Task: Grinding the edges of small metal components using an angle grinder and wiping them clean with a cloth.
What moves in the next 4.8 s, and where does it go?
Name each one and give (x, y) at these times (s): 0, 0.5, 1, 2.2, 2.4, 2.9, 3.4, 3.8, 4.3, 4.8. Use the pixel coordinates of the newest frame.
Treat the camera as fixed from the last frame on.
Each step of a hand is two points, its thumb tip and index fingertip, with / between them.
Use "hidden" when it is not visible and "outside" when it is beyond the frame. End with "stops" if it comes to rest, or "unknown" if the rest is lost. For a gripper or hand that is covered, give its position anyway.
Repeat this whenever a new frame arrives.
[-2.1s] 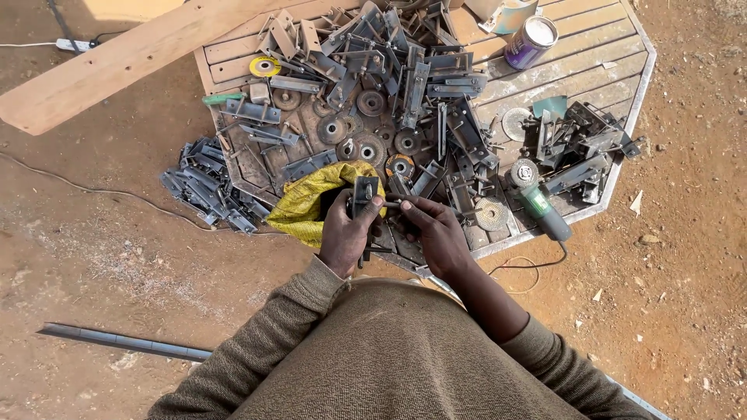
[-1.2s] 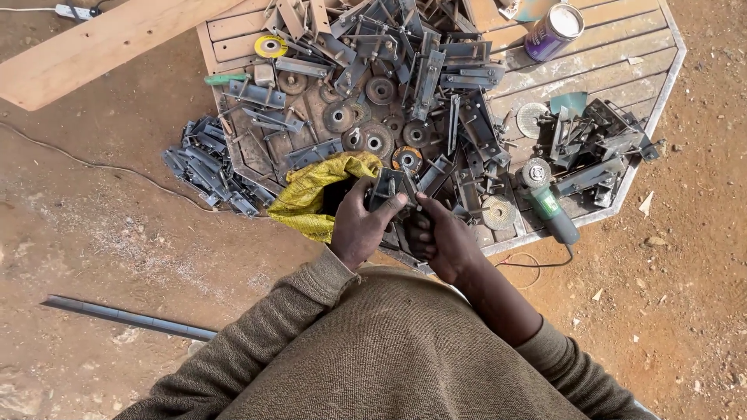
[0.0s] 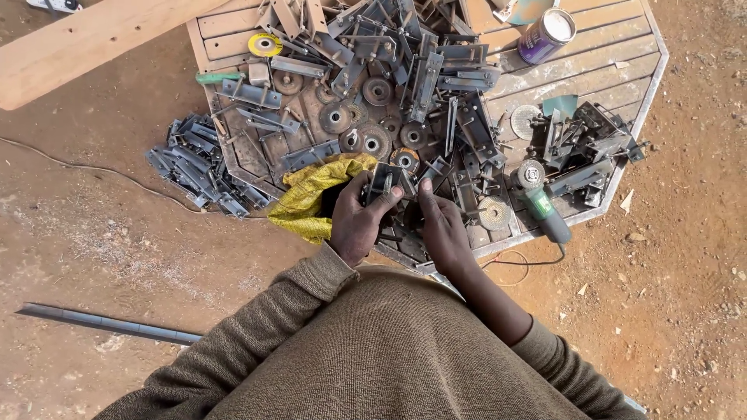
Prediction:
dark steel bracket with bolts: (389, 187) (371, 180) (380, 179) (396, 194) (392, 201) (383, 207) (376, 199) (381, 202) (384, 208) (398, 202)
left hand: (402, 183)/(392, 189) (384, 177)/(377, 180) (379, 174)/(380, 176) (397, 178)/(391, 177) (395, 192)/(380, 183) (378, 185)/(369, 177) (368, 181)/(366, 172) (377, 187)/(373, 176) (381, 190)/(377, 179) (401, 197)/(392, 176)
right hand: (428, 186)/(411, 222) (388, 193)/(392, 194) (413, 170)/(408, 213) (448, 207)/(439, 192) (451, 212)/(441, 198) (426, 232)/(419, 216) (419, 237)/(415, 229) (418, 232)/(407, 244) (415, 237)/(410, 251) (426, 223)/(431, 256)

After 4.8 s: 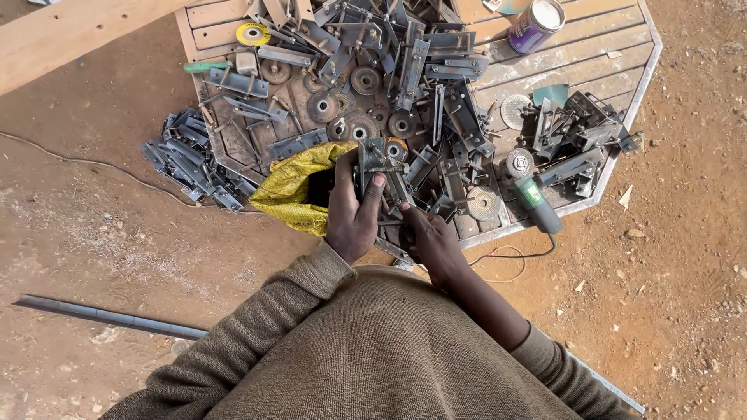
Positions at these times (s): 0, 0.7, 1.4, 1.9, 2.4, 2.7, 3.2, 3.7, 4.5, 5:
dark steel bracket with bolts: (373, 181) (361, 186) (357, 192) (352, 188) (345, 184) (347, 181) (352, 184) (347, 196) (359, 218) (363, 221)
left hand: (374, 175)/(367, 155) (361, 171)/(360, 160) (355, 170)/(358, 162) (349, 164)/(350, 155) (341, 160)/(343, 150) (346, 159)/(349, 152) (349, 167)/(342, 161) (352, 173)/(343, 169) (340, 187)/(342, 178) (348, 188)/(349, 179)
right hand: (402, 203)/(408, 236) (385, 226)/(389, 216) (394, 218)/(390, 216) (393, 196)/(395, 231) (379, 205)/(380, 210) (386, 195)/(389, 228) (375, 214)/(381, 212) (406, 211)/(395, 200) (393, 189)/(384, 177) (391, 187)/(383, 181)

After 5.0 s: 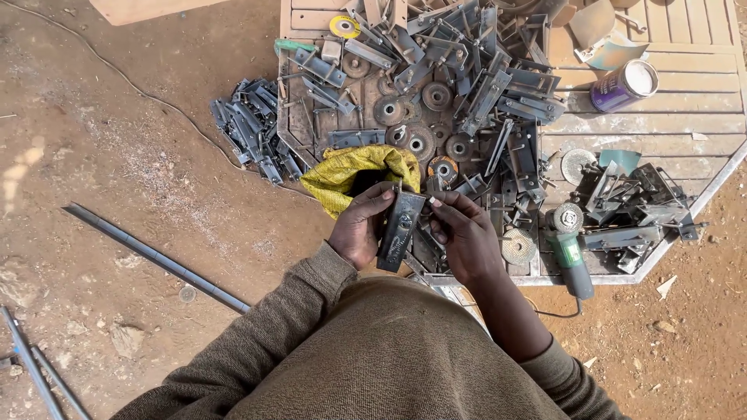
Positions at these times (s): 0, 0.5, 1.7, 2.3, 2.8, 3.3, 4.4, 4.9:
dark steel bracket with bolts: (399, 229) (399, 230) (398, 235) (396, 235) (395, 236) (383, 231) (356, 199) (356, 198)
left hand: (395, 193)/(398, 184) (394, 192)/(397, 184) (400, 196)/(402, 192) (395, 199)/(399, 195) (398, 202)/(403, 198) (387, 200)/(392, 196) (342, 169)/(346, 171) (343, 163)/(344, 160)
right hand: (436, 204)/(430, 196) (427, 205)/(427, 200) (428, 201)/(429, 218) (425, 201)/(424, 216) (428, 200)/(439, 237) (424, 191)/(421, 232) (384, 224)/(386, 222) (383, 233)/(381, 225)

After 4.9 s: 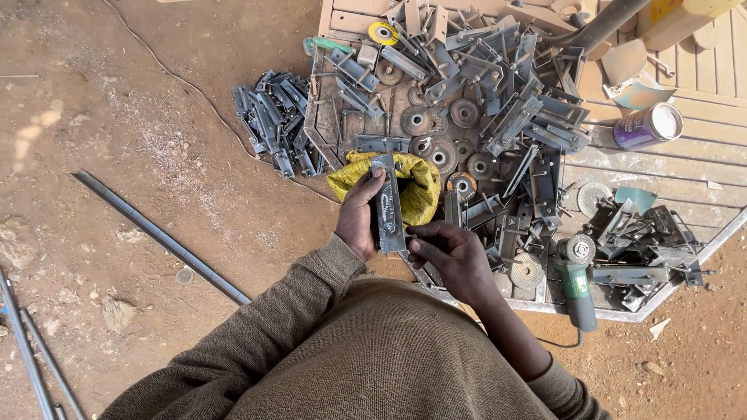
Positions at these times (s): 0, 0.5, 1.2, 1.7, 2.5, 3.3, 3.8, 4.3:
dark steel bracket with bolts: (388, 204) (401, 208) (416, 222) (451, 245) (496, 267) (491, 256) (496, 256) (604, 252)
left hand: (378, 168)/(377, 165) (400, 176)/(397, 162) (418, 190)/(411, 176) (463, 213)/(454, 198) (526, 246)/(517, 226) (523, 237)/(523, 216) (530, 227)/(534, 209) (639, 254)/(609, 228)
right hand: (412, 243)/(410, 234) (433, 217)/(421, 259) (446, 246)/(442, 276) (488, 274)/(473, 317) (522, 303)/(504, 325) (505, 293)/(488, 304) (511, 274)/(488, 305) (598, 262)/(608, 253)

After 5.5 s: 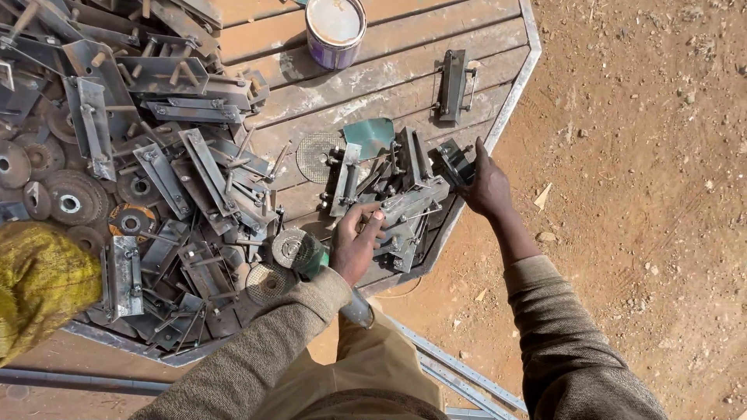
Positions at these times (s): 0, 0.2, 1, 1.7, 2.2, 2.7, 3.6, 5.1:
dark angle bracket with bolts: (453, 165) (486, 103) (492, 74) stops
dark angle bracket with bolts: (411, 156) (411, 156) (399, 152) (485, 87) (461, 70) stops
shiny steel bracket with bolts: (416, 202) (416, 202) (416, 202) (416, 202) (406, 202) (435, 157) (479, 67) (479, 67)
grey steel bracket with bolts: hidden hidden hidden (405, 186) (405, 186) (405, 186) (405, 186) (430, 75)
blue-grey bracket with bolts: hidden hidden hidden (394, 236) (394, 236) (394, 236) (390, 239) (361, 250)
left hand: (378, 212)/(378, 206) (389, 206)/(389, 200) (387, 224)/(390, 223) (365, 242)/(369, 239) (375, 238)/(378, 236) (375, 243)/(379, 240) (383, 264)/(373, 233) (354, 262)/(348, 228)
right hand: (458, 189)/(480, 142) (481, 124)/(501, 96) (383, 173)/(412, 137) (499, 76)/(482, 68) (410, 202)/(395, 180) (437, 159)/(423, 143) (424, 180)/(397, 164) (431, 129)/(432, 92)

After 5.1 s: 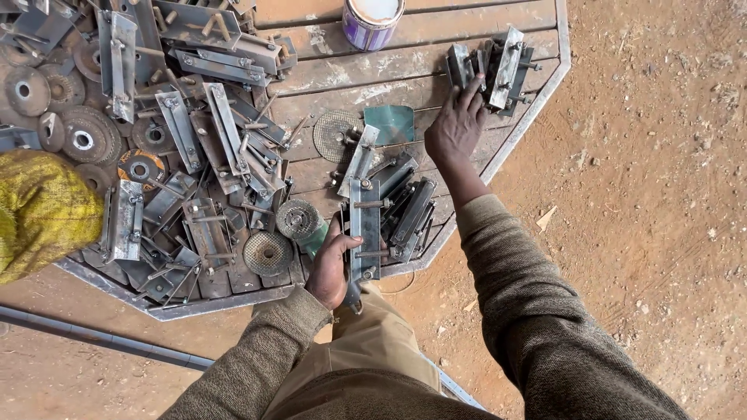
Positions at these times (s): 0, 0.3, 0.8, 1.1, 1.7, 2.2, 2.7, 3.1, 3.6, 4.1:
grey steel bracket with bolts: (460, 69) (432, 91) stops
blue-grey bracket with bolts: (364, 229) (362, 214) (393, 164) (461, 83) (449, 91) stops
pale steel bracket with bolts: (358, 157) (358, 157) (358, 157) (358, 157) (364, 157) (471, 102) (472, 81) stops
grey steel bracket with bolts: (394, 175) (394, 175) (394, 175) (394, 175) (394, 175) (394, 175) (391, 172) (392, 176) (357, 181) (383, 209)
narrow steel bracket with bolts: (412, 212) (412, 212) (412, 212) (412, 212) (412, 212) (412, 212) (412, 212) (429, 195) (493, 176) (486, 135)
left hand: (356, 239)/(355, 207) (356, 224)/(349, 192) (377, 224)/(377, 195) (376, 228)/(379, 205) (371, 233)/(376, 224) (357, 243)/(363, 237) (381, 198)/(367, 172) (383, 210)/(372, 191) (362, 204)/(347, 198) (384, 219)/(357, 196)
right hand: (450, 125)/(457, 88) (424, 123)/(433, 118) (367, 180)/(418, 151) (446, 115)/(478, 82) (349, 159)/(376, 146) (475, 91)/(483, 78) (421, 172)/(456, 155) (419, 220)/(440, 192) (484, 199)/(498, 179) (444, 166)/(455, 154)

